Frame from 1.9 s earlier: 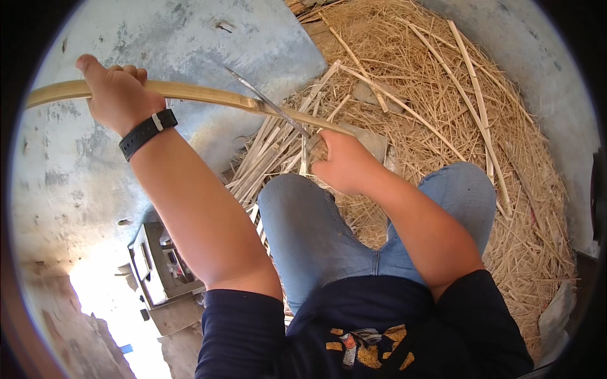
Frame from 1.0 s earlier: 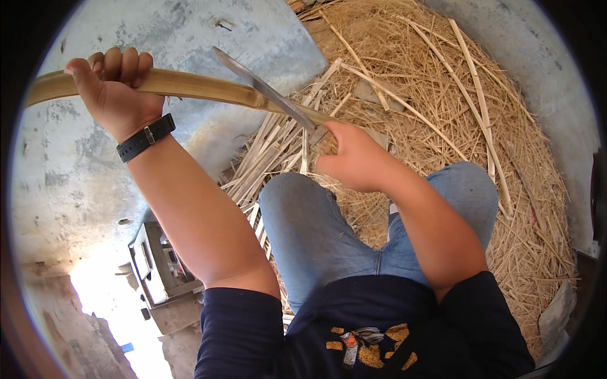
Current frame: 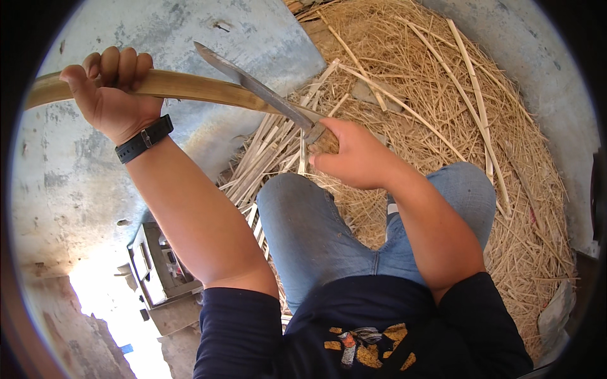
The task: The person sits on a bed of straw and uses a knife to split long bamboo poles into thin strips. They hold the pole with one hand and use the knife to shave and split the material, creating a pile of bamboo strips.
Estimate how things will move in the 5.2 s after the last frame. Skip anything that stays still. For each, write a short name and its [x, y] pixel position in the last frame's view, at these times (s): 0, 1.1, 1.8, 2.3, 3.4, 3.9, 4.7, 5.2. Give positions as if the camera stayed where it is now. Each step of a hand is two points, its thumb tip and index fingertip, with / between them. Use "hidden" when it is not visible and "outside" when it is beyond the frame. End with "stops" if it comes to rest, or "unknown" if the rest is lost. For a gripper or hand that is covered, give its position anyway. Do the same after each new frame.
long split bamboo slat: [204, 89] [206, 95] [200, 103] hidden [201, 94] [208, 81] [230, 51] [220, 63]
long knife with wooden handle: [268, 96] [273, 103] [277, 99] [276, 92] [274, 106] [280, 101] [304, 87] [307, 96]
left hand: [61, 77]/[97, 75] [57, 91]/[94, 90] [60, 103]/[94, 103] unknown
right hand: [314, 159]/[309, 131] [317, 158]/[316, 131] [317, 152]/[326, 127] [309, 133]/[318, 116] [299, 160]/[312, 151] [305, 152]/[317, 142] [323, 137]/[330, 122] [321, 146]/[331, 138]

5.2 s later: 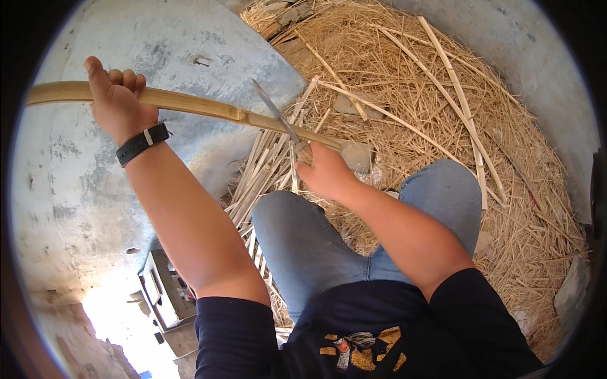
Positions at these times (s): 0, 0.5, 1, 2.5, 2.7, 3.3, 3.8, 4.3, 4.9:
long split bamboo slat: [194, 104] [184, 127] [181, 132] [183, 117] [182, 122] [181, 108] [185, 93] [198, 95] [204, 97]
long knife with wooden handle: [283, 119] [252, 135] [257, 136] [239, 131] [242, 135] [241, 132] [236, 120] [257, 114] [276, 119]
left hand: [92, 58]/[109, 78] [71, 113]/[95, 119] [69, 128]/[98, 123] [63, 144]/[101, 107] [63, 145]/[101, 108] [57, 126]/[100, 87] [59, 105]/[107, 66] [62, 104]/[110, 66] [65, 108]/[110, 70]
right hand: [300, 164]/[310, 155] [281, 177]/[289, 161] [286, 177]/[296, 163] [278, 183]/[288, 170] [277, 182]/[286, 166] [276, 178]/[283, 159] [276, 180]/[285, 162] [289, 168]/[294, 149] [303, 171]/[310, 154]

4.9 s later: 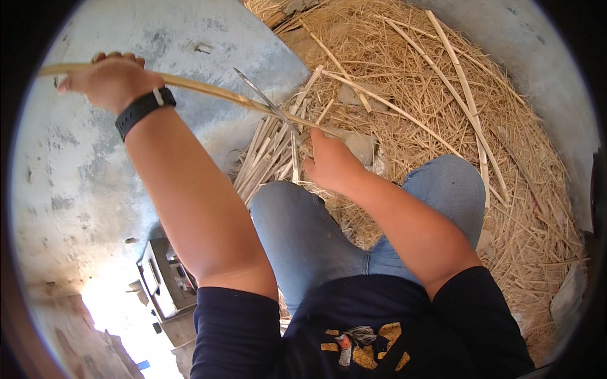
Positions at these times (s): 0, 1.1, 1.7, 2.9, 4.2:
long split bamboo slat: [201, 86] [189, 118] [188, 128] [186, 133] [185, 139]
long knife with wooden handle: [275, 109] [258, 123] [273, 129] [280, 130] [250, 139]
left hand: [59, 102]/[104, 62] [60, 143]/[88, 110] [75, 127]/[93, 123] [75, 145]/[94, 131] [72, 154]/[95, 141]
right hand: [302, 162]/[310, 145] [279, 167]/[292, 161] [292, 170]/[296, 157] [291, 177]/[293, 166] [286, 182]/[284, 168]

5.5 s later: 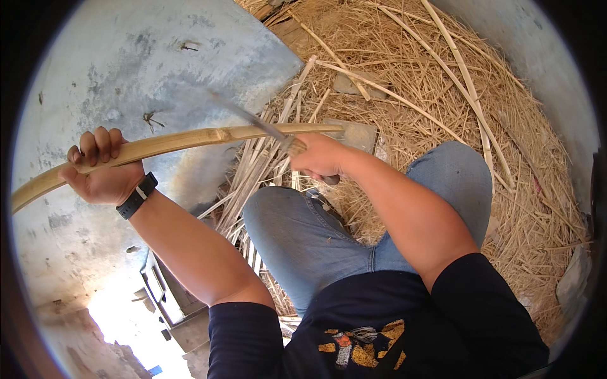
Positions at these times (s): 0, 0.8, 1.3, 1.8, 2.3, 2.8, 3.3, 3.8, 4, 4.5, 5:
long split bamboo slat: [175, 141] [175, 149] [177, 146] [178, 144] [183, 139] [183, 151] stops
long knife with wooden handle: [260, 124] [242, 133] [243, 127] [239, 129] [288, 116] [293, 150] [288, 150] [262, 142] [290, 148] [271, 126] [267, 119]
left hand: [60, 171]/[79, 160] [73, 173]/[83, 174] [70, 171]/[79, 168] [68, 171]/[78, 168] [71, 163]/[78, 161] [81, 167]/[94, 169] [70, 186]/[89, 177] [69, 174]/[87, 174] [65, 172]/[82, 173] [78, 165]/[91, 175] [76, 183]/[86, 184]
right hand: [298, 164]/[294, 155] [295, 170]/[281, 151] [303, 164]/[276, 135] [296, 169]/[276, 153] [307, 162]/[304, 154] [303, 170]/[304, 156] [296, 172]/[295, 158] [288, 178]/[284, 164] [297, 170]/[297, 157] [295, 166]/[296, 157] [291, 168]/[290, 160]

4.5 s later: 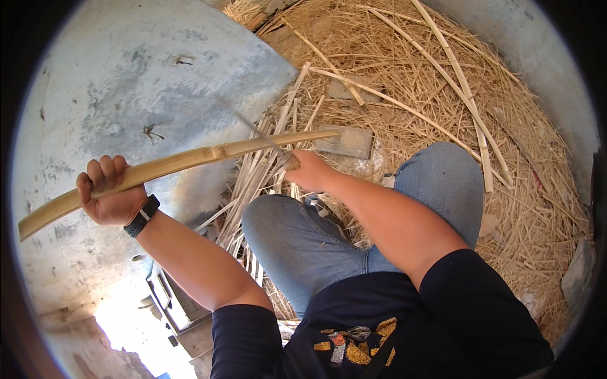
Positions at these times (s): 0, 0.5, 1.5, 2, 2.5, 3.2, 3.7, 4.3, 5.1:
long split bamboo slat: [178, 161] [178, 165] [181, 175] [175, 161] [160, 165] [165, 167] [175, 173] [159, 237] [163, 244]
long knife with wooden handle: [264, 136] [259, 130] [285, 132] [288, 126] [241, 132] [251, 132] [266, 141] [219, 129] [248, 109]
left hand: [82, 182]/[95, 191] [80, 198]/[90, 199] [89, 211]/[93, 210] [67, 190]/[79, 167] [68, 188]/[95, 187] [73, 190]/[97, 186] [66, 217]/[90, 203] [121, 372]/[129, 367] [119, 369]/[120, 364]
right hand: [289, 175]/[290, 166] [284, 177]/[284, 169] [303, 168]/[309, 160] [303, 161]/[309, 152] [278, 170]/[276, 161] [288, 169]/[282, 153] [294, 165]/[290, 148] [286, 155]/[287, 139] [297, 142]/[296, 125]

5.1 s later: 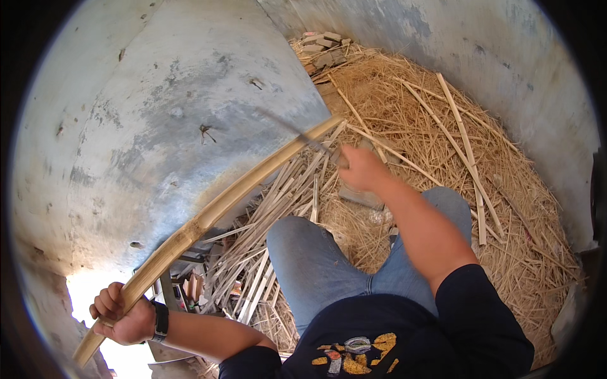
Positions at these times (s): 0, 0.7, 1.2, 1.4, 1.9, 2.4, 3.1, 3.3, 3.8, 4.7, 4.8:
long split bamboo slat: [201, 222] [198, 191] [219, 172] [220, 193] [230, 184] [242, 206] [236, 182] [234, 173] [214, 178] [222, 187] [224, 183]
long knife with wooden handle: [308, 139] [290, 155] [313, 113] [262, 187] [275, 170] [295, 161] [282, 165] [307, 135] [351, 92] [285, 167] [326, 116]
left hand: [93, 320]/[99, 315] [95, 326]/[98, 308] [109, 278]/[111, 260] [104, 266]/[115, 246] [92, 278]/[113, 260] [104, 330]/[113, 297] [93, 264]/[110, 252] [100, 250]/[119, 245] [92, 289]/[104, 281] [91, 296]/[104, 289] [92, 298]/[104, 291]
right hand: [340, 174]/[341, 162] [341, 181]/[340, 169] [345, 162]/[346, 150] [327, 204]/[323, 188] [333, 198]/[327, 184] [351, 197]/[341, 183] [336, 194]/[329, 180] [342, 180]/[337, 166] [371, 145]/[370, 132] [348, 176]/[343, 163] [359, 156]/[356, 142]

